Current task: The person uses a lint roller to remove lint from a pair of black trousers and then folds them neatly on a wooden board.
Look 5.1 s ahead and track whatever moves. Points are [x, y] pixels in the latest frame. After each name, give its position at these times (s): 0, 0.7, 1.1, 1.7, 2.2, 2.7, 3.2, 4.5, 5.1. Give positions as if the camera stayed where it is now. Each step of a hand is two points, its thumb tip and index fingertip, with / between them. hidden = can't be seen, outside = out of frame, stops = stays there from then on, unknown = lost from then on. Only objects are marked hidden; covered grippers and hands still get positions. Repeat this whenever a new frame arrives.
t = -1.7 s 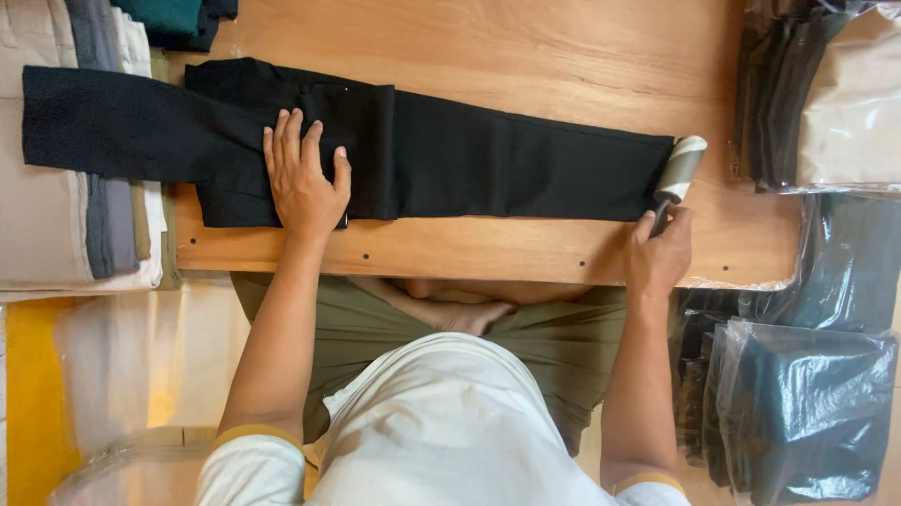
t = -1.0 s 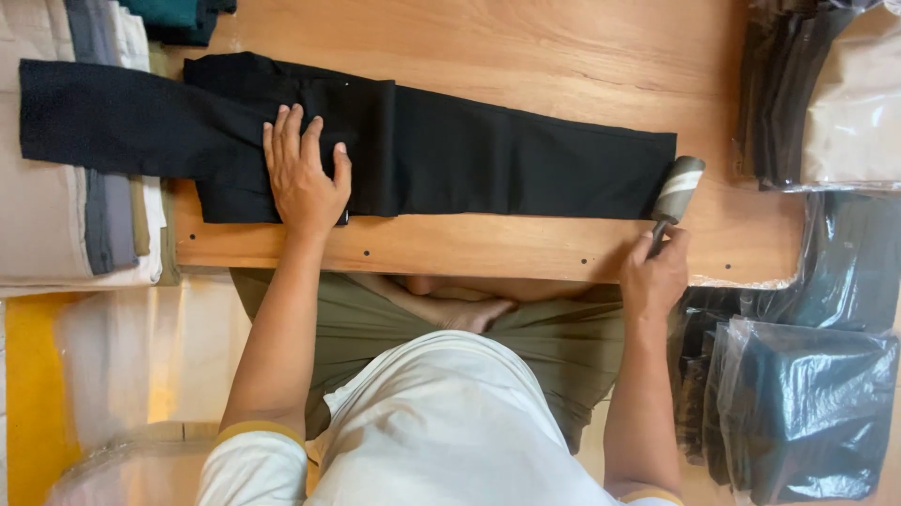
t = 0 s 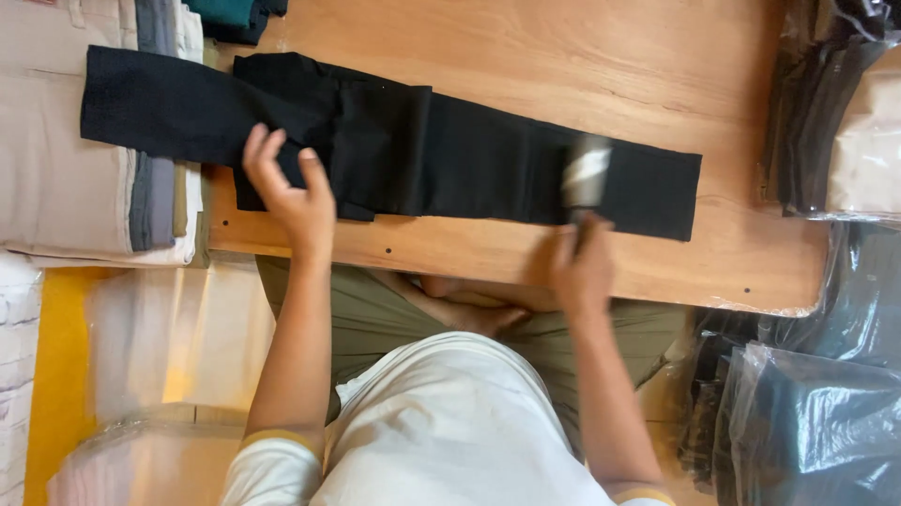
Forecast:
black trousers: [408, 152] [414, 150] [414, 154] [462, 159] [457, 152] [463, 156] [444, 147] stops
lint roller: [586, 180] [666, 184] [675, 188] [738, 221] [772, 216] [799, 194] [651, 186] [624, 161] [519, 178]
left hand: [309, 152]/[285, 132] [234, 140]/[182, 157] [214, 121]/[189, 115] [645, 202]/[641, 172] [607, 249]/[619, 228] [565, 229]/[576, 188] [517, 195]/[504, 156] [357, 154]/[342, 131] [356, 150]/[342, 126]
right hand: [568, 229]/[582, 217] [634, 231]/[653, 222] [638, 236]/[656, 227] [679, 237]/[665, 237] [701, 215]/[706, 236] [712, 207]/[727, 222] [626, 228]/[658, 226] [605, 212]/[618, 201] [524, 245]/[532, 226]

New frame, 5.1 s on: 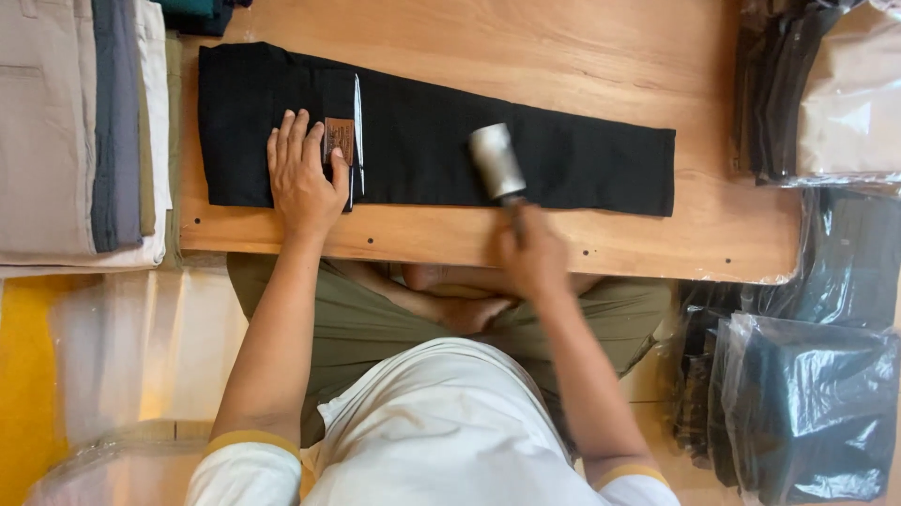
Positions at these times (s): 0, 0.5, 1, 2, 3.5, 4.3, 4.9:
black trousers: [418, 143] [418, 143] [418, 143] [418, 143] [418, 143] [418, 143] [440, 141]
lint roller: [498, 169] [491, 171] [621, 149] [483, 99] [715, 149] [741, 165] [747, 165]
left hand: [336, 148]/[321, 125] [336, 147]/[322, 125] [335, 147]/[319, 122] [331, 145]/[316, 120] [359, 213]/[332, 162] [363, 193]/[344, 163] [357, 183]/[339, 161]
right hand: [508, 234]/[515, 214] [492, 235]/[504, 211] [598, 194]/[614, 188] [476, 155]/[487, 145] [660, 193]/[677, 198] [670, 206]/[701, 197] [669, 204]/[706, 195]

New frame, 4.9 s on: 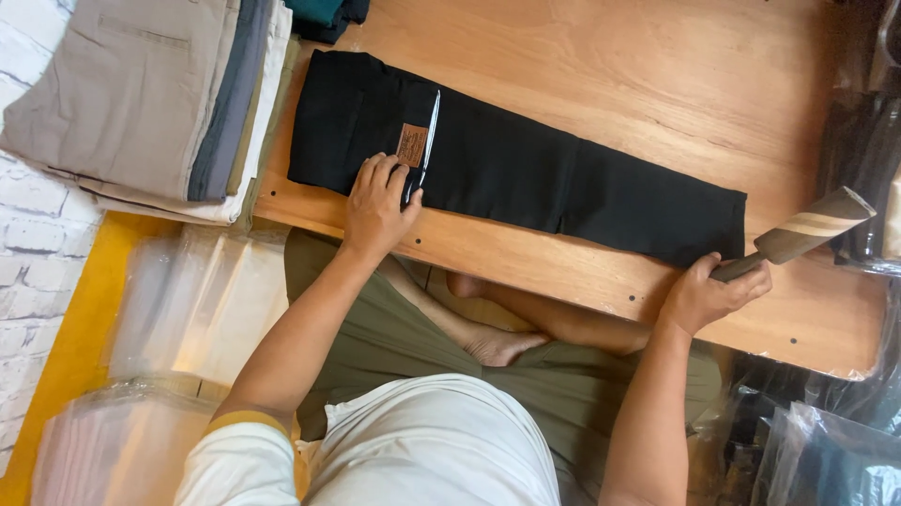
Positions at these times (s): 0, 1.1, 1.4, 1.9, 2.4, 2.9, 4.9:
black trousers: [497, 166] [463, 156] [507, 169] [544, 189] [531, 181] [482, 166] hidden
lint roller: [804, 232] [842, 244] outside outside [899, 206] [616, 142] [588, 232]
left hand: [416, 190]/[405, 168] [229, 67]/[235, 55] [234, 91]/[246, 76] [280, 157]/[278, 146] [311, 162]/[298, 145] [398, 203]/[390, 180] unknown
right hand: [717, 261]/[757, 256] [743, 269]/[794, 261] [873, 273]/outside outside [850, 209]/[896, 198] [596, 199]/[608, 197] [583, 274]/[586, 275]

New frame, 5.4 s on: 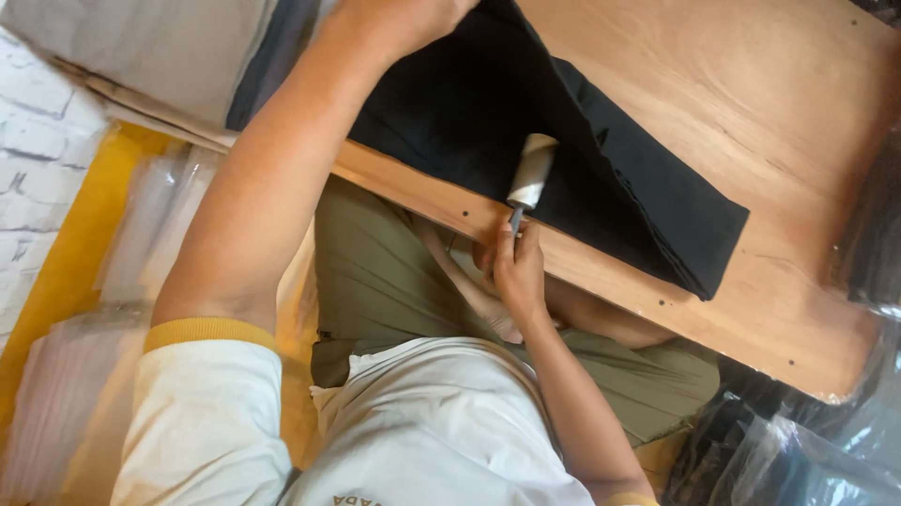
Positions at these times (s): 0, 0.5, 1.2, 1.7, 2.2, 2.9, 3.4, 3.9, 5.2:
black trousers: hidden [547, 141] [553, 153] [555, 159] [556, 164] [535, 157] [539, 157] [537, 157] [668, 148]
lint roller: [529, 179] [453, 122] [417, 140] [644, 268] [488, 176] [661, 242] [754, 264] [620, 199] outside
right hand: [506, 227]/[504, 232] [426, 169]/[429, 173] [432, 200]/[435, 206] [630, 320]/[638, 324] [458, 228]/[460, 235] [632, 293]/[637, 308] [694, 299]/[708, 309] [570, 251]/[582, 246] [757, 193]/[784, 162]

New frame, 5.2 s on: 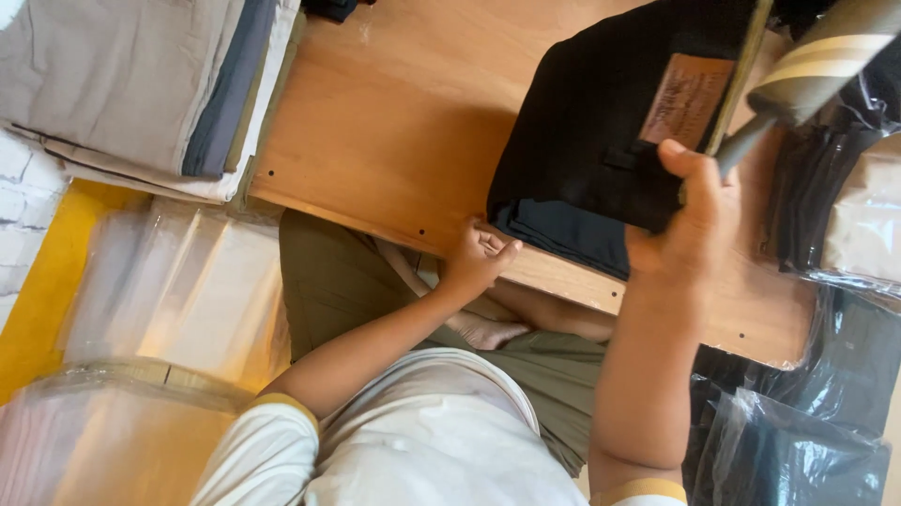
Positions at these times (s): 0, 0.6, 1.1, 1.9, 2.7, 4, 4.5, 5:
black trousers: [598, 134] [678, 132] [526, 113] [511, 181] [523, 178] [538, 160] [548, 154] [552, 155]
lint roller: [816, 70] [897, 168] [842, 149] [769, 231] [698, 266] [766, 36] [488, 215] [684, 237]
left hand: [514, 244]/[486, 221] [501, 202]/[498, 224] [434, 95]/[440, 80] [436, 225]/[458, 196] [498, 211]/[497, 204] [442, 86]/[428, 82] [475, 123]/[482, 108] [505, 191]/[508, 175]
right hand: [671, 157]/[691, 130] [810, 186]/[818, 137] [738, 217]/[748, 192] [701, 271]/[711, 276] [662, 303]/[670, 305] [718, 88]/[732, 95] [500, 268]/[506, 252] [661, 276]/[674, 272]

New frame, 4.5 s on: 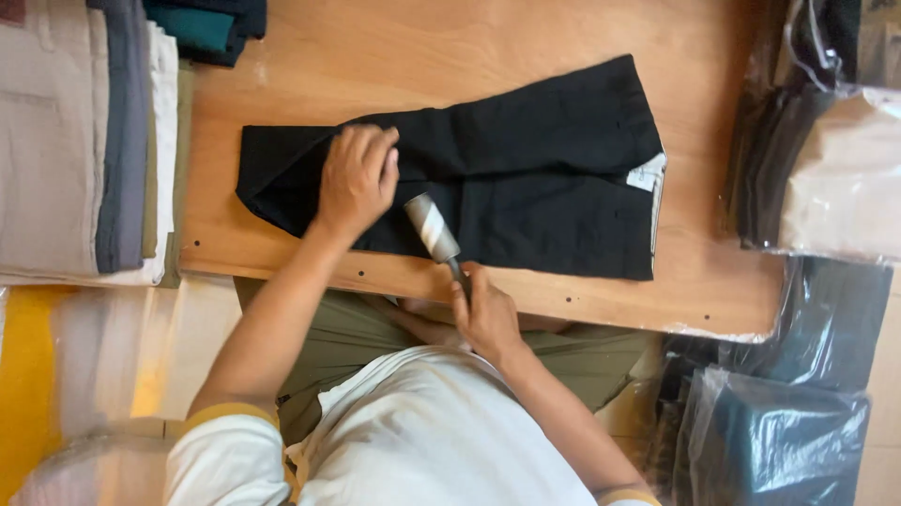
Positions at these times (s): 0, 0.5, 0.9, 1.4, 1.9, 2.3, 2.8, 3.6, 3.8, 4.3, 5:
lint roller: [436, 235] [654, 225] [578, 229] [614, 236] [682, 249] [680, 240] [713, 223] [727, 189] [746, 210] [560, 236] [588, 242]
left hand: [394, 152]/[399, 134] [446, 212]/[447, 195] stops
right hand: [455, 290]/[461, 270] [631, 270]/[647, 262] [574, 284]/[584, 268] [610, 286]/[618, 275] [671, 292]/[675, 286] [673, 290]/[684, 279] [677, 270]/[679, 275] [653, 222]/[657, 229] [665, 227]/[663, 240] [556, 292]/[560, 282] [567, 295]/[585, 280]

